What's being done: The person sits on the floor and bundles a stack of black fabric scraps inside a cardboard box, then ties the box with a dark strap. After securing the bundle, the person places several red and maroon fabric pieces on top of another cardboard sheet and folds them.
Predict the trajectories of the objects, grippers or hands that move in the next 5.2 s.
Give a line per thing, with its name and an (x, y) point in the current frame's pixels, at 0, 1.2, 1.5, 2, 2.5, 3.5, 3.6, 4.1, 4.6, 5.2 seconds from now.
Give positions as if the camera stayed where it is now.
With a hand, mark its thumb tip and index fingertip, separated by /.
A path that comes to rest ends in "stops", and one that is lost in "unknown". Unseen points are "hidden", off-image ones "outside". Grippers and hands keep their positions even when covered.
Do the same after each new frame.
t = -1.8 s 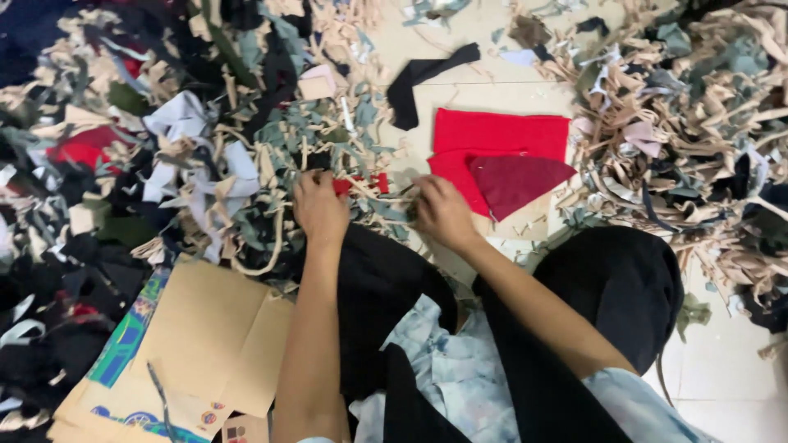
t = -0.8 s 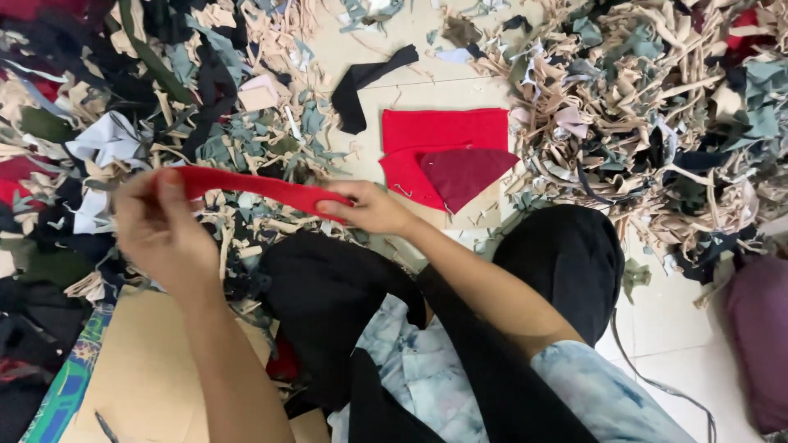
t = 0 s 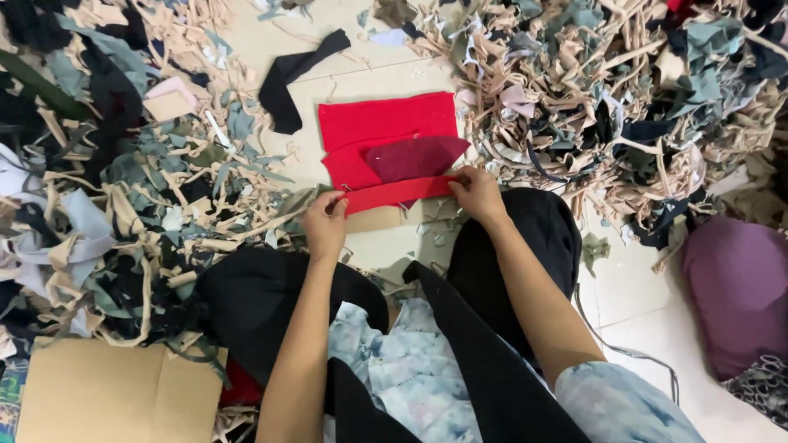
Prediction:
maroon triangular fabric piece: hidden hidden hidden (117, 122) (109, 117) (135, 218) (198, 252) (254, 221) (271, 220) (279, 236)
long olive green fabric strip: (43, 86) (43, 86) (43, 86) (43, 86) (43, 86) (60, 124) (99, 169) (157, 164) stops
left hand: (347, 203)/(343, 196) (385, 204)/(377, 174) (282, 190)/(273, 170) (142, 238)/(114, 226) (101, 141)/(97, 121) (161, 252)/(143, 225) (205, 282)/(194, 252) (217, 241)/(214, 237) (311, 231)/(305, 235) (241, 249)/(247, 249)
right hand: (451, 188)/(454, 180) (393, 203)/(391, 170) (343, 215)/(324, 187) (222, 215)/(215, 187) (166, 141)/(148, 104) (139, 197)/(123, 176) (207, 226)/(193, 207) (290, 193)/(295, 185) (302, 236)/(311, 225) (314, 247)/(319, 240)

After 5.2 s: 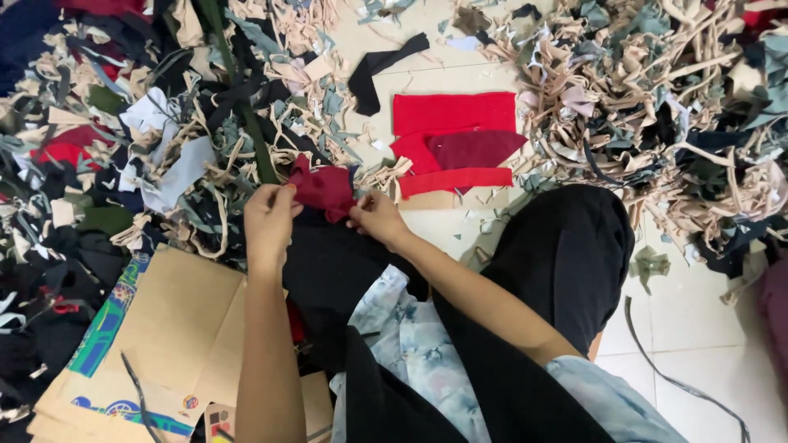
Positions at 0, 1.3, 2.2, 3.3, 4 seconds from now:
maroon triangular fabric piece: (324, 190) (467, 162) (484, 165) (489, 154) (497, 138)
maroon angular fabric piece: hidden (364, 179) (364, 179) (386, 192) (436, 192)
left hand: (291, 189)/(296, 193) (403, 204)/(402, 193) (428, 206)/(420, 198) (377, 185)/(373, 182) (396, 182)/(392, 172)
right hand: (352, 213)/(358, 208) (499, 187)/(492, 185) (460, 204)/(463, 169) (444, 213)/(459, 169) (455, 190)/(464, 169)

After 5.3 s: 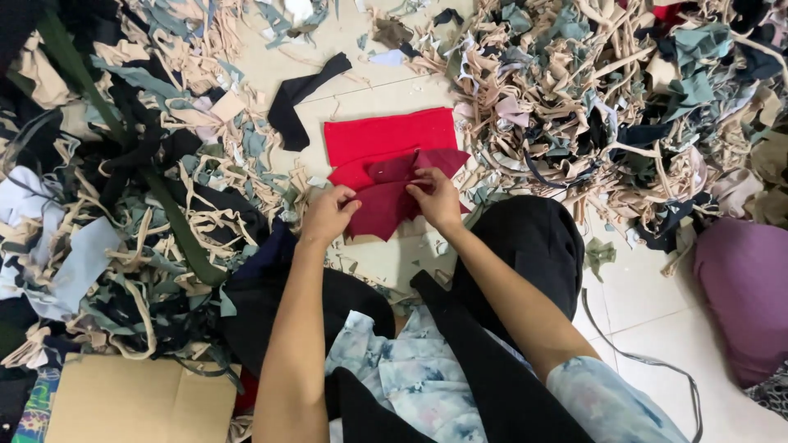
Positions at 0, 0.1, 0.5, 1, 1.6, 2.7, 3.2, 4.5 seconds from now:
maroon triangular fabric piece: (437, 164) (437, 164) (435, 174) (420, 178) stops
navy fabric strip: (266, 252) (266, 252) (266, 252) (266, 252) (276, 250) (381, 177) (390, 195) (406, 215)
left hand: (357, 207)/(355, 198) (359, 206)/(356, 197) (379, 208)/(383, 189) (381, 213)/(374, 191) (270, 242)/(265, 240) (330, 239)/(327, 237) (355, 195)/(354, 188) (362, 228)/(355, 229)
right hand: (407, 189)/(415, 174) (409, 191)/(418, 176) (397, 201)/(409, 172) (392, 200)/(397, 169) (269, 255)/(257, 226) (413, 168)/(413, 165) (413, 192)/(413, 187) (435, 204)/(436, 199)

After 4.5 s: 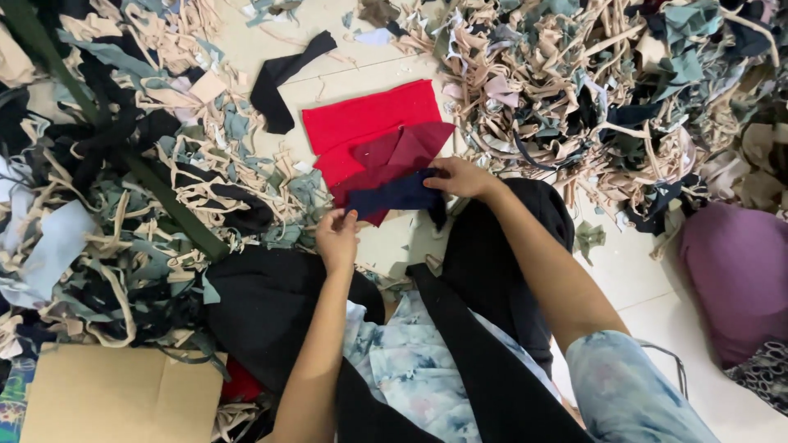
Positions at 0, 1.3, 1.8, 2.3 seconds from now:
left hand: (353, 209)/(345, 210) (404, 209)/(410, 200) (435, 214)/(440, 205) (375, 208)/(377, 195)
right hand: (426, 184)/(427, 179) (427, 186)/(421, 167) (433, 171)/(433, 159) (412, 199)/(409, 186)

